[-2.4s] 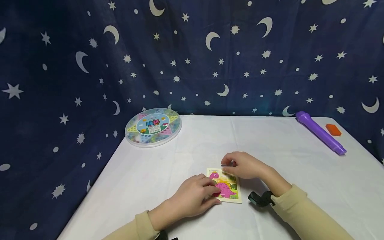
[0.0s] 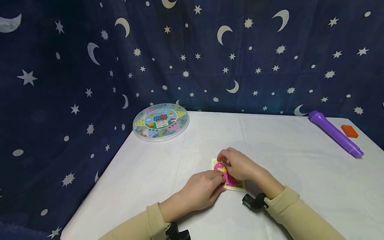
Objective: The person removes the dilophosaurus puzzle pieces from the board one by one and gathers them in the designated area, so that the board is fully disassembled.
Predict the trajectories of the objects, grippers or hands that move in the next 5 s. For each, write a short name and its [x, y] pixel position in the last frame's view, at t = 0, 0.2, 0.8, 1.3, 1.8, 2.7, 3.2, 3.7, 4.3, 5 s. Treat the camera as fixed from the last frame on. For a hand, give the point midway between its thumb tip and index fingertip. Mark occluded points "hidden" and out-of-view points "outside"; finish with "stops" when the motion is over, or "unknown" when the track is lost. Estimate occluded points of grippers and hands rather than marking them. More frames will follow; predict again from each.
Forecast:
puzzle piece with pink dinosaur head: [219, 165] [219, 164] [219, 163] [221, 159] [239, 151] [245, 149] stops
right hand: [223, 166] [223, 165] [223, 164] [222, 159] [238, 149] [247, 145] [234, 151] [224, 162] [223, 165] [223, 165]

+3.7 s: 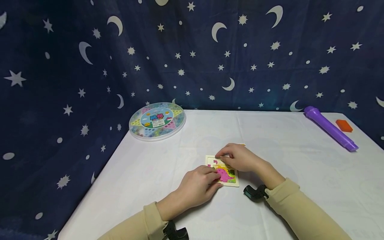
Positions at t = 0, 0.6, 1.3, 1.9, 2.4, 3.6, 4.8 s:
cream puzzle piece with pink tab: [219, 162] [219, 162] [219, 162] [219, 161] [220, 160] [219, 160] [241, 150]
right hand: [220, 160] [219, 163] [220, 163] [221, 162] [221, 162] [223, 163] [244, 149]

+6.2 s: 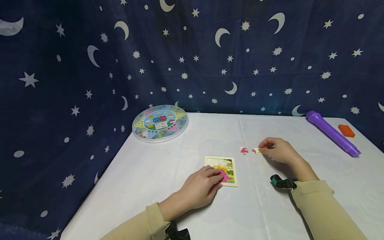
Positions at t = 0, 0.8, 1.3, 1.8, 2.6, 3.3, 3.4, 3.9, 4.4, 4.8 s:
right hand: [261, 150] [254, 149] [245, 151] [235, 160] [229, 164] stops

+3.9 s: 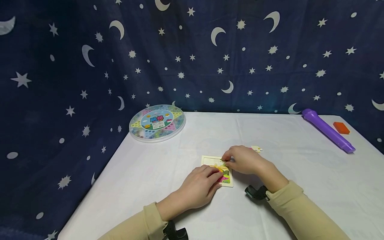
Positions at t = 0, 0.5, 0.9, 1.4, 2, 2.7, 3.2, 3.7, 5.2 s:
puzzle piece with green and brown foliage: [224, 163] [224, 163] [223, 162] [224, 162] [225, 160] [233, 155] [246, 149] [261, 147] [270, 150]
right hand: [226, 165] [227, 164] [227, 163] [225, 163] [227, 158] [235, 152] [249, 146] [263, 144] [271, 146]

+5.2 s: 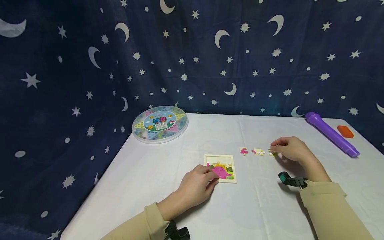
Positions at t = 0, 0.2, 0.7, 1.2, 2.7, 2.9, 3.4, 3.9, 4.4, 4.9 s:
puzzle piece with pink dinosaur neck: [211, 165] [211, 165] [211, 165] [211, 165] [216, 167] [216, 167] [216, 166] [216, 166] [215, 166] [225, 161]
right hand: [274, 148] [267, 147] [251, 147] [231, 158] [218, 165] [218, 165] [219, 165] [218, 165] [218, 165] [228, 160]

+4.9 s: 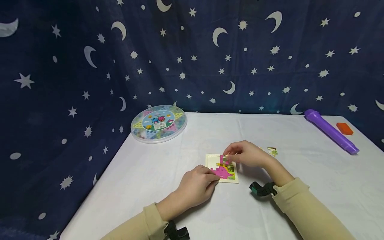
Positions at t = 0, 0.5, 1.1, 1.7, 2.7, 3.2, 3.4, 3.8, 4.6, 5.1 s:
puzzle piece with pink dinosaur neck: [224, 160] [237, 159] [244, 160] [245, 159] [245, 160] [245, 160] hidden hidden hidden hidden
left hand: [220, 182] [218, 178] [218, 179] [217, 180] [210, 168] [212, 168] [213, 168] [215, 171] stops
right hand: [227, 159] [240, 157] [248, 160] [248, 159] [241, 158] [232, 164] [230, 165] [227, 168] stops

